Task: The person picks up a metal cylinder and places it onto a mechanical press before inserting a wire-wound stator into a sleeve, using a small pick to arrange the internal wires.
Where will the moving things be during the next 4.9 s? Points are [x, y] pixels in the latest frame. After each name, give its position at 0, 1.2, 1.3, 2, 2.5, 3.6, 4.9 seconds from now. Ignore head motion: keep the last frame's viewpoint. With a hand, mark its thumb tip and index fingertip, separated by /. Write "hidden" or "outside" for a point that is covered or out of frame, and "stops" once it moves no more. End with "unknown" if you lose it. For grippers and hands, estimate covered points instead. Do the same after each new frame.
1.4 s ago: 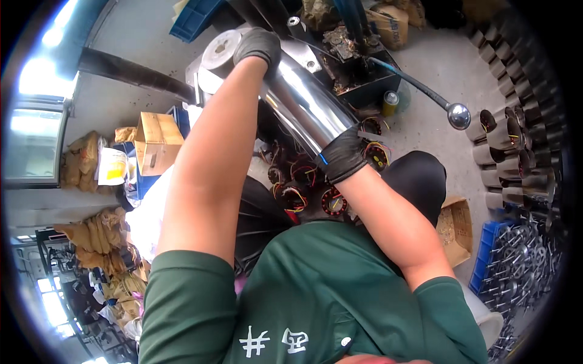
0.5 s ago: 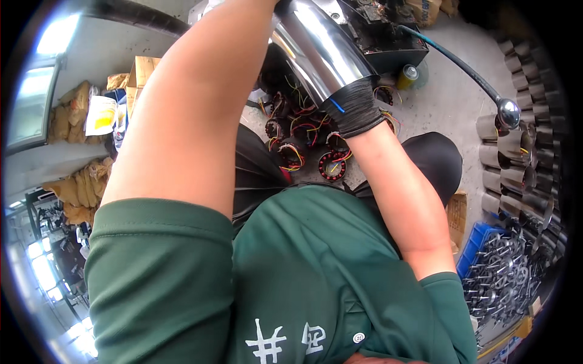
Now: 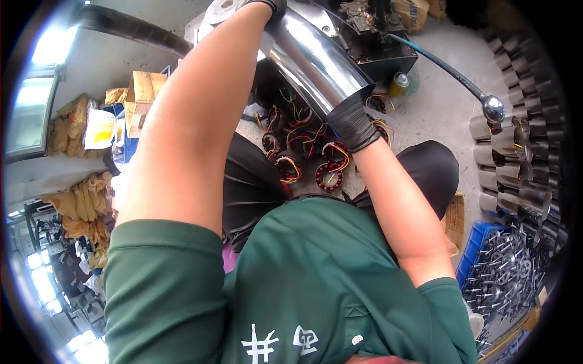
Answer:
shiny steel cylindrical sleeve: [315, 64] [300, 73] [299, 69] [275, 56] [273, 54] [316, 61] [327, 60]
left hand: [267, 24]/[267, 10] [269, 11]/[270, 11] [267, 18]/[270, 18] [254, 11]/[250, 5] outside/[254, 4] [275, 8]/[267, 2] [291, 2]/[287, 4]

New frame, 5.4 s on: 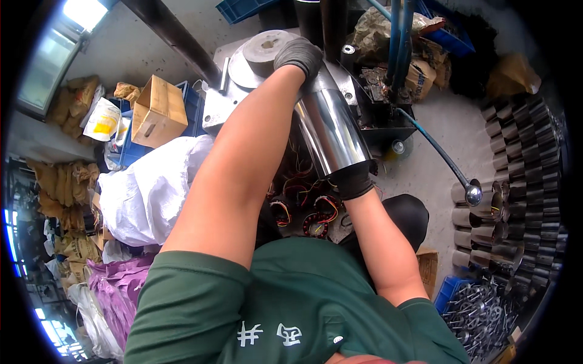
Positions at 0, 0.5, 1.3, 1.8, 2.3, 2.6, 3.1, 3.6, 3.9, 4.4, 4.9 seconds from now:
shiny steel cylindrical sleeve: [328, 123] [333, 126] [341, 120] [349, 118] [341, 124] [340, 125] [340, 128] [348, 123] [319, 113] [323, 97] [318, 89]
left hand: [312, 56]/[309, 53] [321, 44]/[309, 43] [314, 51]/[311, 49] [302, 45]/[295, 23] [320, 71]/[323, 64] [314, 61]/[317, 56] [312, 67]/[312, 61] [330, 54]/[325, 53] [307, 50]/[304, 50] [312, 58]/[316, 53] [325, 64]/[328, 62]
right hand: [341, 132]/[324, 111] [333, 145]/[336, 119] [360, 138]/[348, 123] [370, 138]/[363, 119] [366, 130]/[349, 116] [354, 134]/[340, 116] [342, 153]/[346, 133] [346, 185]/[343, 151] [331, 141]/[315, 130] [339, 118]/[327, 114] [353, 119]/[340, 117]

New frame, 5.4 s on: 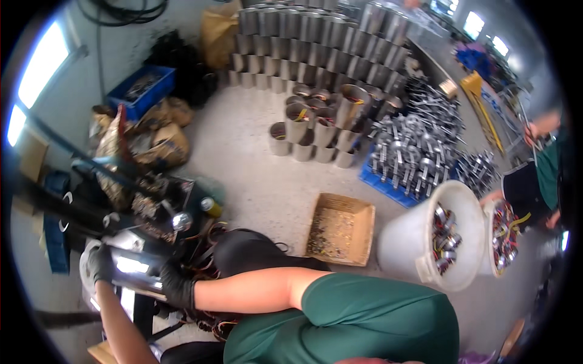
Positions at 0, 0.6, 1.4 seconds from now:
shiny steel cylindrical sleeve: [138, 272] [142, 273] [152, 270]
right hand: [149, 263]/[150, 270] [156, 269]/[158, 273] [164, 299]/[164, 296]

